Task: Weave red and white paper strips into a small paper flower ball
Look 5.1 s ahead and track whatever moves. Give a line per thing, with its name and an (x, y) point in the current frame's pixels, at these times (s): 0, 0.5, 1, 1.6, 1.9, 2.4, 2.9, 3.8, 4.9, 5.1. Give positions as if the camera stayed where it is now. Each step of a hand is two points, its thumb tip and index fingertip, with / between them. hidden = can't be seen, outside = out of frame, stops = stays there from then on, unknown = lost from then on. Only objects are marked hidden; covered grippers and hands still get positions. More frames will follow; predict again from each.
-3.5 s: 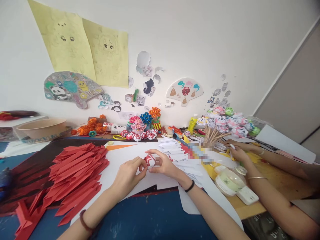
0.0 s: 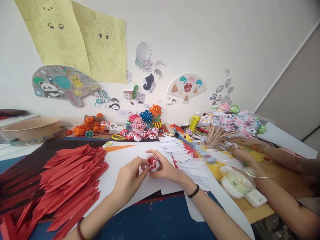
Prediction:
left hand: (147, 167)/(148, 168) (148, 170)/(149, 168) (147, 170)/(148, 170) (146, 170)/(146, 174) (145, 170)/(147, 171) (147, 171)/(150, 170) (148, 167)/(149, 169) (147, 169)/(148, 173) (146, 172)/(146, 174) (145, 172)/(145, 177)
right hand: (150, 177)/(147, 153) (150, 176)/(147, 153) (150, 177)/(146, 154) (149, 180)/(145, 156) (150, 171)/(145, 156) (151, 170)/(147, 152) (151, 175)/(146, 152) stops

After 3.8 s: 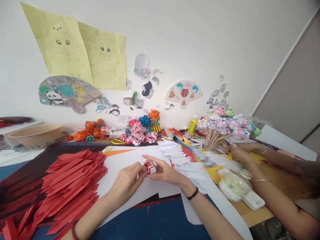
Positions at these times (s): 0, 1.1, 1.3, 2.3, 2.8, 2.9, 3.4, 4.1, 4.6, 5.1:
right hand: (149, 178)/(144, 156) (148, 178)/(143, 156) (147, 178)/(143, 158) (149, 178)/(143, 159) (149, 177)/(143, 160) (149, 178)/(143, 160) (148, 179)/(142, 161) (149, 174)/(143, 161) (148, 174)/(143, 160) (146, 178)/(142, 162)

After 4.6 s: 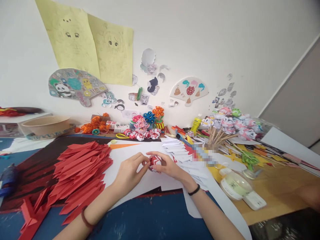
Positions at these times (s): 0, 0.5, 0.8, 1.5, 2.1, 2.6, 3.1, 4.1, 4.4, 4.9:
left hand: (148, 163)/(149, 165) (149, 166)/(148, 168) (148, 167)/(146, 171) (148, 163)/(149, 167) (150, 166)/(149, 169) (149, 166)/(150, 168) (150, 166)/(150, 170) (149, 165)/(149, 169) (146, 161)/(147, 163) (148, 164)/(149, 164)

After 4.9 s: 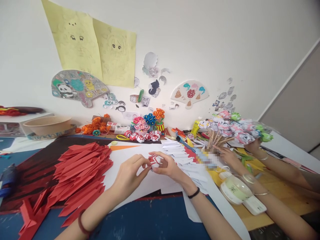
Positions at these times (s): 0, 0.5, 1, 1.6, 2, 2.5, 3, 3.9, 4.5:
right hand: (153, 170)/(150, 153) (152, 173)/(150, 154) (152, 170)/(150, 153) (152, 164)/(153, 152) (154, 164)/(153, 152) (152, 169)/(151, 155) (153, 170)/(152, 155) (154, 167)/(152, 154) (153, 169)/(150, 156)

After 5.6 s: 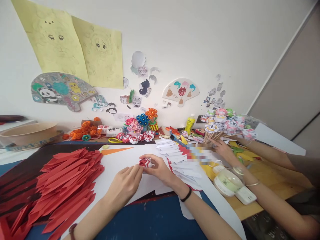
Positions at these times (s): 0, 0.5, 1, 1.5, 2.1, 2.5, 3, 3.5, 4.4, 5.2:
left hand: (139, 172)/(140, 176) (143, 164)/(143, 169) (143, 167)/(142, 171) (144, 167)/(143, 170) (141, 170)/(143, 172) (142, 171)/(143, 174) (141, 172)/(143, 172) (140, 172)/(141, 174) (140, 174)/(137, 183) (141, 175)/(140, 181)

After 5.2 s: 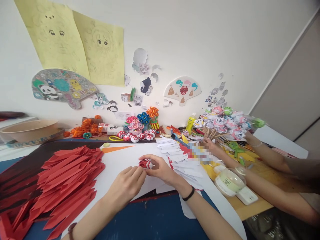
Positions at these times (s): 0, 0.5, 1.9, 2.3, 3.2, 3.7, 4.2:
left hand: (142, 173)/(141, 180) (144, 172)/(142, 178) (144, 169)/(144, 172) (142, 167)/(143, 169) (140, 164)/(142, 165) (141, 170)/(141, 171) (140, 170)/(138, 175)
right hand: (143, 172)/(140, 159) (144, 171)/(142, 158) (145, 173)/(143, 153) (145, 171)/(142, 153) (146, 170)/(143, 154) (145, 172)/(142, 156) (144, 173)/(139, 157)

